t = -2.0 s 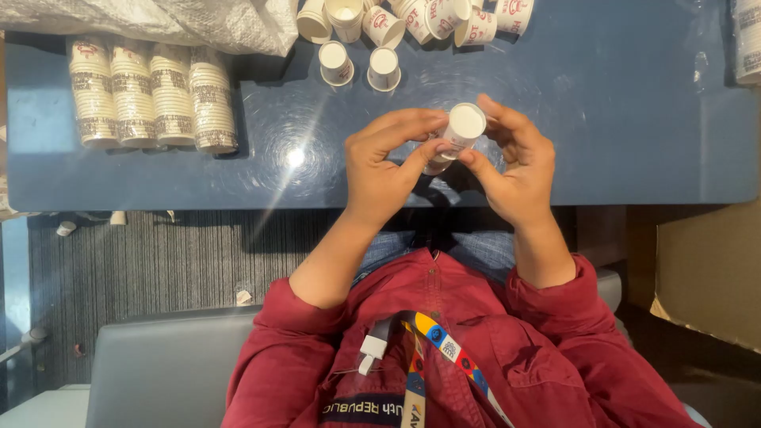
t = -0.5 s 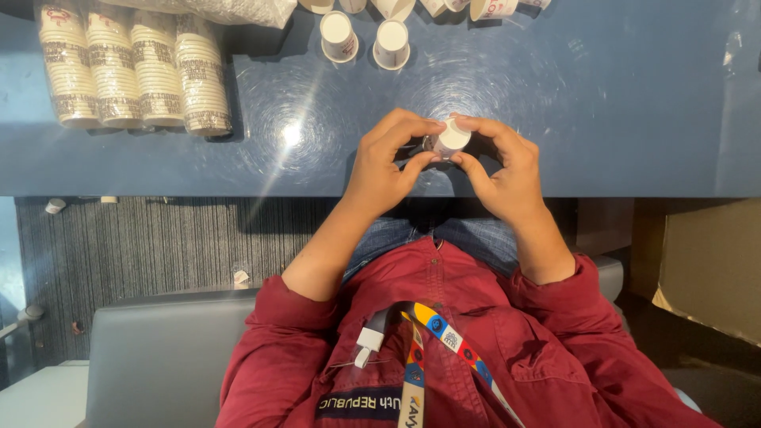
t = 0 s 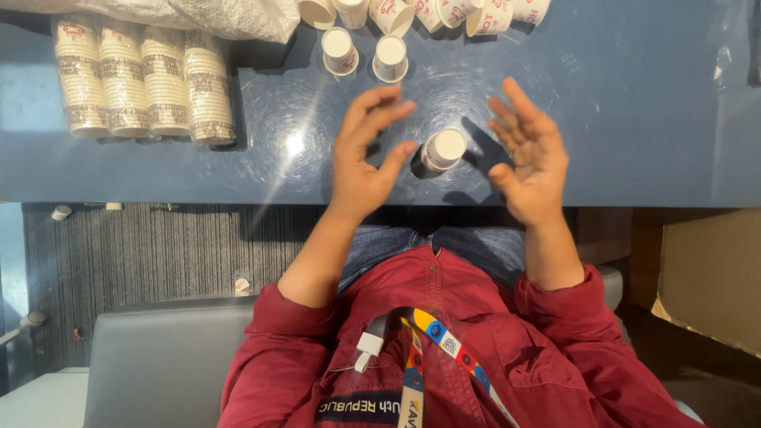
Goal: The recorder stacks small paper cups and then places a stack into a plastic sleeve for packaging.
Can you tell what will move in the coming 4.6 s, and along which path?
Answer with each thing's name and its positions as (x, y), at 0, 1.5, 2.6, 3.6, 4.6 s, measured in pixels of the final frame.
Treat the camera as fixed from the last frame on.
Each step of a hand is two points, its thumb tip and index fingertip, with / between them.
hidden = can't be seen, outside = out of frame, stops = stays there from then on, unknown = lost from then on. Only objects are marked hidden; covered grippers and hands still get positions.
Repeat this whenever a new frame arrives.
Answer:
white paper cup with red print: (390, 57) (461, 107) (453, 142) (449, 149) (442, 145)
left hand: (414, 146)/(410, 107) (441, 123)/(439, 105) (436, 152)/(441, 131) (431, 165)/(439, 144) (411, 125)/(397, 97)
right hand: (494, 168)/(518, 104) (456, 135)/(471, 72) (461, 153)/(464, 130) (453, 165)/(455, 137) (480, 110)/(488, 65)

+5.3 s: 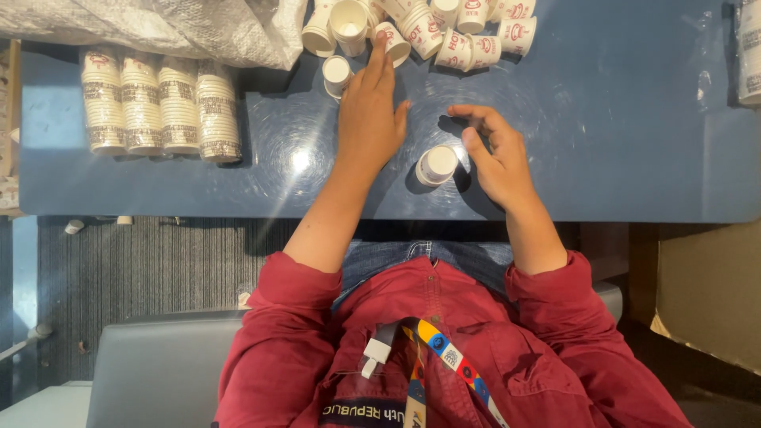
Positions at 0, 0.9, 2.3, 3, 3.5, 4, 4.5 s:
white paper cup with red print: (391, 43) (448, 97) (460, 148) (451, 157) (449, 159) (442, 164) (442, 167)
left hand: (405, 107)/(388, 59) (435, 129)/(432, 95) (441, 158)/(443, 133) (436, 166)/(443, 136) (435, 169)/(437, 140) (430, 178)/(432, 148) (440, 191)/(426, 159)
right hand: (464, 129)/(457, 111) (472, 144)/(485, 97) (470, 161)/(481, 119) (453, 172)/(463, 144) (450, 173)/(459, 145) (447, 177)/(450, 148) (445, 184)/(447, 152)

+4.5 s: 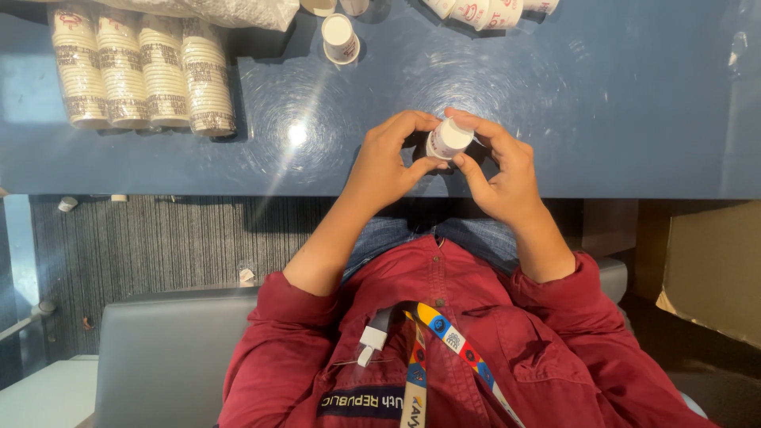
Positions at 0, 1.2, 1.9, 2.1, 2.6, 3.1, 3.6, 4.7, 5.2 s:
white paper cup with red print: (340, 38) (340, 38) (340, 38) (350, 39) (422, 108) (497, 131) (483, 123) (470, 141) (461, 142)
left hand: (447, 164)/(433, 127) (444, 160)/(441, 115) (368, 73)/(346, 18) (368, 70)/(353, 31) (435, 125)/(397, 91) (480, 150)/(475, 114) (463, 136)/(460, 106) (454, 159)/(458, 133) (439, 155)/(454, 132)
right hand: (453, 155)/(456, 120) (441, 158)/(464, 101) (441, 167)/(469, 96) (440, 161)/(464, 99) (470, 169)/(514, 120) (489, 146)/(511, 98) (499, 131)/(509, 89) (475, 160)/(484, 138) (465, 157)/(478, 137)

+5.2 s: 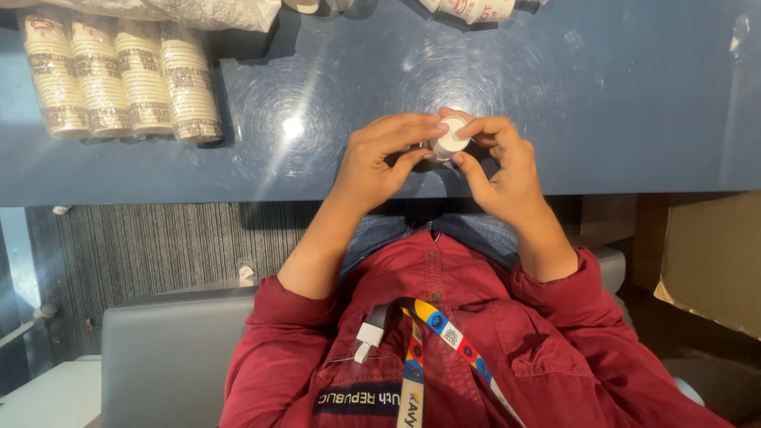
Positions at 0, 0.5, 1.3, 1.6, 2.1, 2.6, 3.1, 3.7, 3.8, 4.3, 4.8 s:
white paper cup with red print: (449, 137) (449, 138) (437, 127) (437, 127) (437, 127) (437, 127) hidden hidden hidden hidden hidden
white paper cup with red print: (495, 8) (495, 8) (495, 8) outside (515, 1) (532, 33) (474, 127) (458, 128) (457, 130) (448, 127) (442, 129)
white paper cup with red print: (463, 6) (463, 6) (463, 6) outside (478, 3) stops
left hand: (428, 151)/(441, 127) (423, 154)/(443, 128) (433, 42)/outside (439, 49)/outside (432, 47)/(456, 2) (405, 16)/outside (468, 150)/(471, 107) (445, 145)/(445, 122) (443, 141)/(446, 109) (435, 131)/(441, 85) (426, 128)/(442, 99)
right hand: (454, 153)/(466, 132) (452, 168)/(462, 127) (467, 46)/outside (463, 50)/outside (489, 37)/outside (505, 70)/(530, 19) (479, 152)/(513, 95) (480, 139)/(508, 105) (475, 143)/(512, 102) (474, 130)/(498, 95) (460, 143)/(479, 115)

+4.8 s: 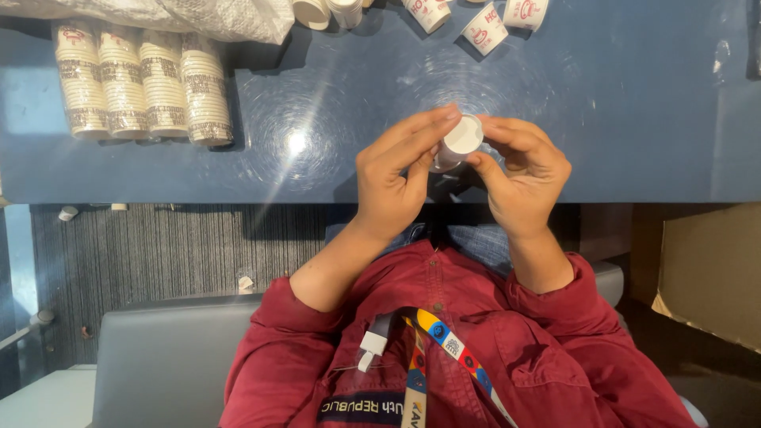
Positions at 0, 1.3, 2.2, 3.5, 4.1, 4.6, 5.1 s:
white paper cup with red print: (484, 30) (484, 30) (484, 30) (482, 43) (494, 136) (484, 143) (479, 138)
left hand: (437, 140)/(453, 113) (447, 174)/(447, 147) (448, 171)/(448, 128) (380, 109)/(395, 98) (476, 179)/(477, 113) (471, 165)/(463, 132) (460, 156)/(460, 122)
right hand: (468, 154)/(487, 129) (462, 168)/(468, 148) (452, 169)/(466, 124) (476, 68)/(502, 37) (496, 157)/(503, 112) (486, 163)/(501, 111) (479, 149)/(494, 119)

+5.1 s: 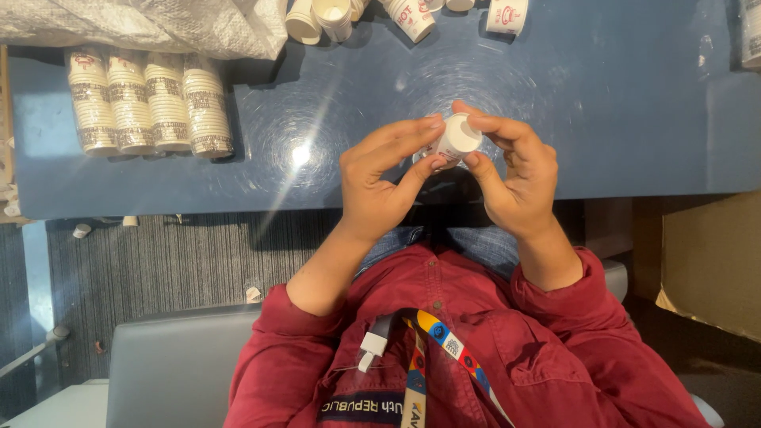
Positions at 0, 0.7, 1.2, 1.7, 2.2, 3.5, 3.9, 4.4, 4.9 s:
white paper cup with red print: (457, 139) (441, 141) (441, 143) (438, 148) (441, 150) (435, 153) (435, 153) (435, 153) hidden
white paper cup with red print: (507, 15) (507, 15) (507, 15) (507, 15) (507, 15) (492, 44) (496, 95) (463, 135) (443, 139)
left hand: (442, 158)/(439, 125) (424, 152)/(424, 124) (425, 155)/(428, 130) (421, 158)/(425, 139) (425, 168)/(434, 142) (434, 189)/(413, 94) (433, 191)/(411, 95) (446, 175)/(435, 134) (440, 158)/(435, 124)
right hand: (462, 150)/(473, 120) (455, 147)/(451, 128) (454, 150)/(450, 129) (450, 157)/(446, 136) (436, 172)/(453, 143) (487, 97)/(499, 52) (499, 118)/(522, 102) (465, 161)/(502, 109) (456, 159)/(479, 147)

